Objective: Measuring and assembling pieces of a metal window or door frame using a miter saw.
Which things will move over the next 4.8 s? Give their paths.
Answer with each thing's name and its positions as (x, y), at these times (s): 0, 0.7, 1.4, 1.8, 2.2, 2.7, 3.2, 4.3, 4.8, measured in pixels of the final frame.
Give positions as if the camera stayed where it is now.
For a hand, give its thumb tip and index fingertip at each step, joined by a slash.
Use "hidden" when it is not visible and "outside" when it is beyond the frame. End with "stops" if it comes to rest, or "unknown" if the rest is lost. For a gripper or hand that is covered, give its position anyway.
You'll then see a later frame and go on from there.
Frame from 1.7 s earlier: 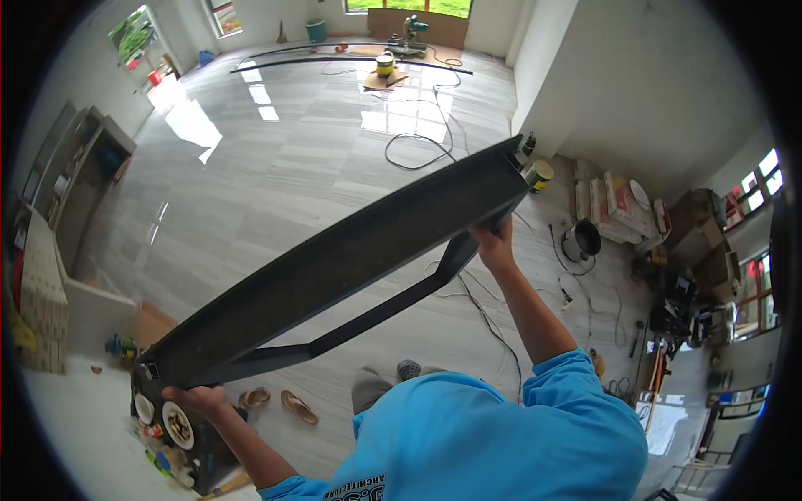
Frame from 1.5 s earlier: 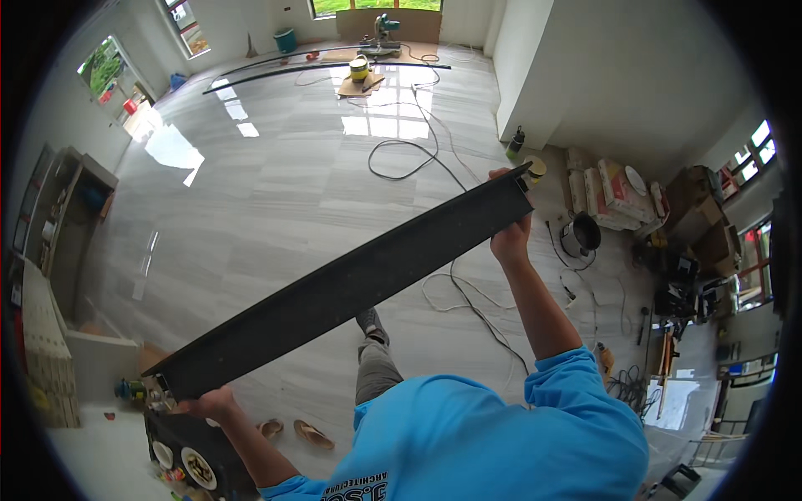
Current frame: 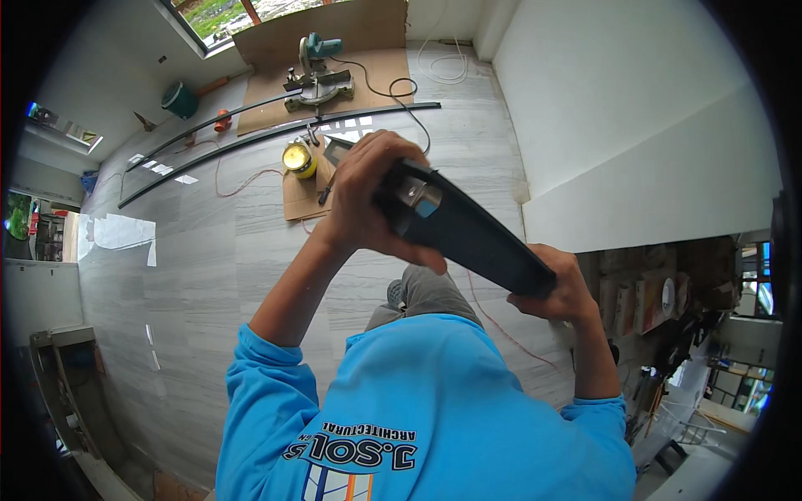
dark grey metal window frame: (445, 225) (425, 80) (295, 45) (299, 43) (297, 75) (313, 91) (320, 84) (338, 118) (344, 112)
left hand: (442, 263)/(416, 161) (249, 106)/(242, 110) (250, 57)/(252, 46) (212, 35)/(218, 38) (237, 65)/(238, 71) (260, 75)/(262, 82) (259, 65)/(268, 70) (288, 124)/(288, 125) (291, 130)/(288, 132)
right hand: (514, 300)/(515, 257) (427, 50)/(431, 47) outside unknown

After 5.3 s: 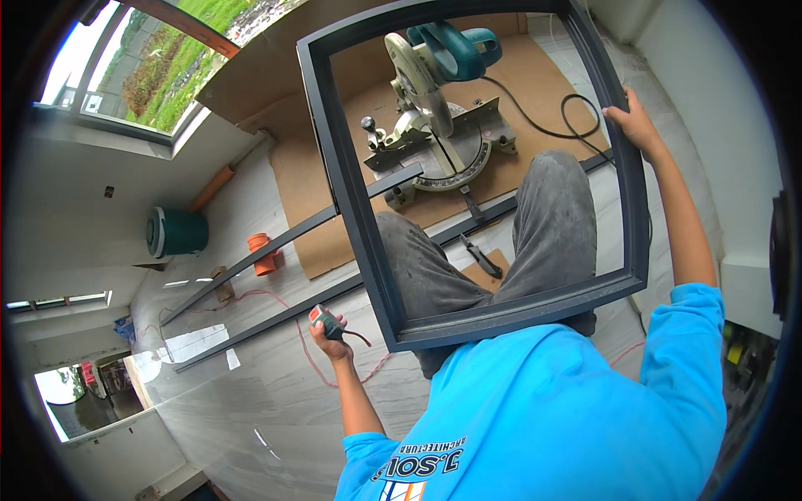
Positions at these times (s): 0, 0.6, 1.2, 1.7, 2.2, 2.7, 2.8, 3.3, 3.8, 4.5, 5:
teal and orange tape measure: (326, 323) (441, 383) (384, 433) (385, 423) (388, 404) (392, 412) (393, 414) (399, 414) (414, 408) stops
left hand: (317, 324)/(319, 314) (461, 377)/(440, 332) (403, 374)/(423, 387) (413, 354)/(428, 373) (411, 359)/(427, 373) (412, 358)/(426, 373) (411, 359)/(426, 372) (409, 359)/(425, 367) (412, 354)/(426, 358) stops
right hand: (608, 104)/(615, 87) (455, 343)/(439, 333) (332, 49)/(324, 49) (318, 78)/(287, 92) (331, 127)/(318, 132) (321, 84)/(315, 85) (319, 86)/(314, 86) (320, 76)/(314, 79) (327, 68)/(318, 73) stops

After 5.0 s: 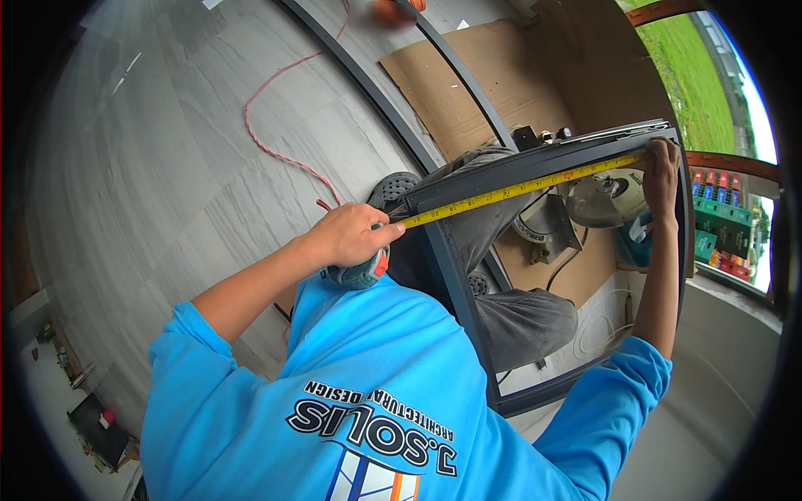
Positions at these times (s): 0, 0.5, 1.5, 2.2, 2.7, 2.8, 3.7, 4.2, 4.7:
dark grey metal window frame: (560, 269) (560, 269) (560, 269) (560, 269) (560, 269) (560, 269) (560, 269) (582, 310) (546, 394)
teal and orange tape measure: (360, 266) (451, 300) (434, 442) (439, 433) (436, 432) (436, 432) (529, 443) (536, 439) (436, 423)
left hand: (401, 231)/(383, 239) (498, 267)/(478, 292) (565, 377)/(559, 376) (576, 365)/(573, 365) (574, 365)/(571, 365) (574, 365)/(571, 365) (514, 119)/(516, 97) (582, 221)/(586, 201) (601, 338)/(609, 329)
right hand: (655, 155)/(653, 147) (662, 253)/(697, 264) (433, 405)/(411, 401) (449, 402)/(429, 400) (449, 403)/(429, 400) (449, 403)/(429, 400) (545, 438)/(547, 409) (555, 432)/(557, 407) (458, 423)/(455, 416)

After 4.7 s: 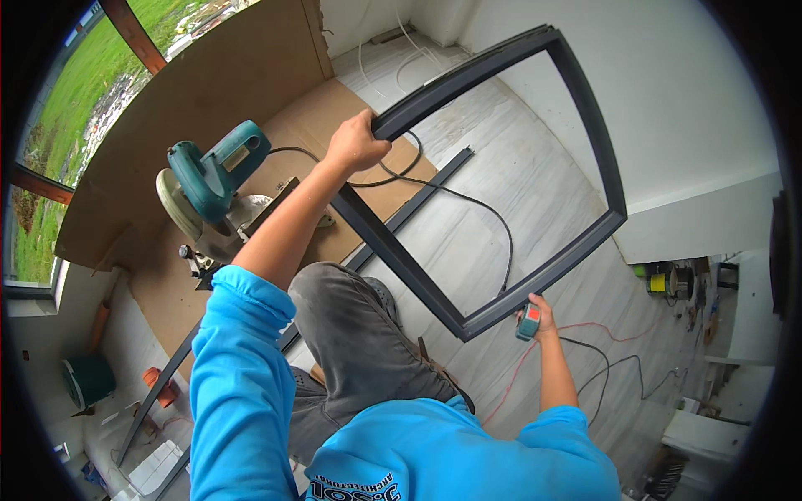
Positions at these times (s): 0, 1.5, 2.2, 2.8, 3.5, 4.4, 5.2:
dark grey metal window frame: (489, 182) (438, 229) stops
teal and orange tape measure: (529, 322) (358, 219) (258, 351) (251, 346) (261, 326) (194, 342) (204, 334)
long dark grey metal strip: (175, 361) (175, 361) (175, 361) (185, 348) (243, 294) stops
left hand: (380, 147)/(370, 129) (294, 274)/(299, 261) (261, 339)/(265, 338) (258, 346)/(250, 339) (278, 310)/(278, 311) (205, 330)/(194, 337) (209, 323)/(196, 323)
right hand: (530, 294)/(524, 293) (361, 173)/(355, 171) (265, 319)/(268, 319) (261, 266)/(262, 265) (296, 250)/(300, 248) (326, 187)/(330, 184) (322, 322)/(330, 313)

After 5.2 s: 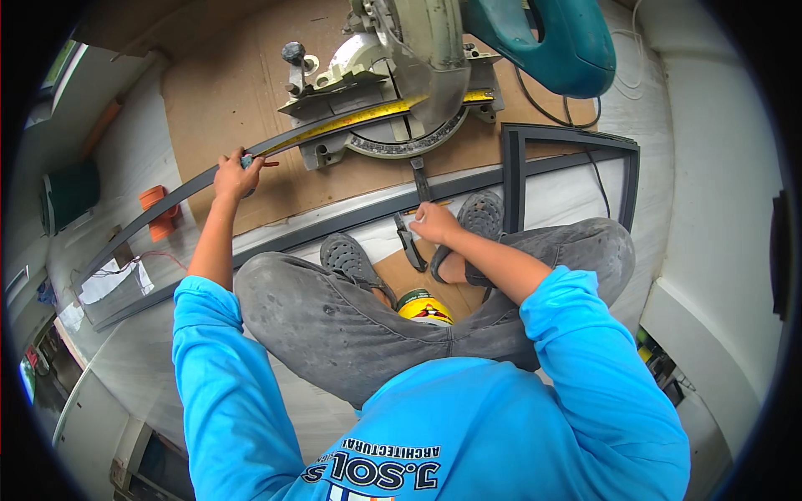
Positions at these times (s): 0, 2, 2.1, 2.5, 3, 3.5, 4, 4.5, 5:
teal and orange tape measure: (246, 169) (260, 159) stops
black utility knife: (410, 244) (417, 162) (415, 158) (405, 144) (414, 133) (415, 131) (416, 131) (414, 130) (409, 159)
left hand: (261, 158)/(239, 151) (275, 152)/(257, 145) (276, 151)/(257, 143) (273, 153)/(255, 143) stops
right hand: (413, 217)/(424, 209) (412, 142)/(422, 124) (407, 144)/(417, 124) (400, 144)/(410, 126) stops

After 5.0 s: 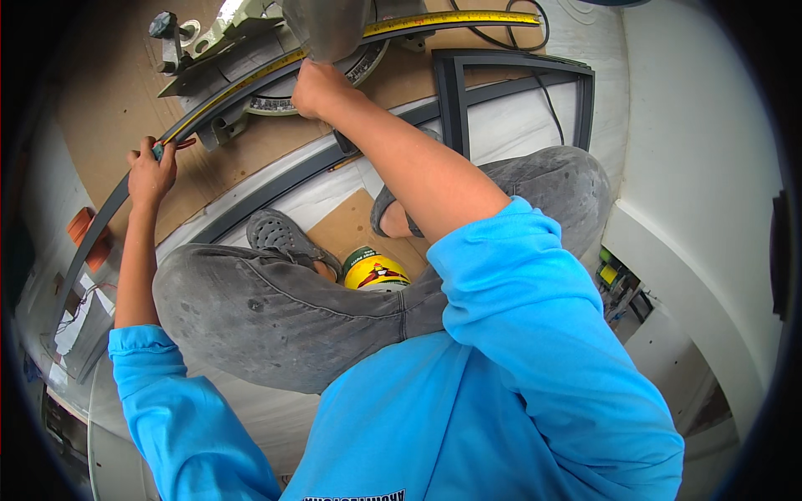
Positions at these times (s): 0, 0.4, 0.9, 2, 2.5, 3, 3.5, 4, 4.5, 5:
teal and orange tape measure: (158, 152) (159, 152) (158, 152) (191, 171) (219, 226) hidden hidden hidden hidden hidden
long dark grey metal strip: (226, 99) (226, 99) (226, 99) (236, 94) (242, 91) (216, 108) (261, 90) (419, 29) (344, 167) (297, 218)
black utility knife: (322, 110) (323, 135) (323, 164) (350, 181) (350, 181) (350, 181) (350, 181) (350, 181) hidden hidden
left hand: (171, 143)/(153, 138) (171, 142)/(154, 140) (170, 142)/(153, 139) (222, 143)/(212, 154) (238, 226)/(229, 221) (226, 173)/(199, 149) (181, 175)/(167, 150) (115, 295)/(91, 266) (157, 373)/(132, 351) (160, 373)/(137, 351)
right hand: (303, 97)/(316, 72) (303, 97)/(318, 71) (330, 182)/(329, 161) (337, 99)/(333, 52) (341, 104)/(328, 58) (350, 95)/(332, 54) (519, 92)/(527, 103) (714, 167)/(714, 154) (651, 298)/(661, 273) (600, 309)/(615, 279)

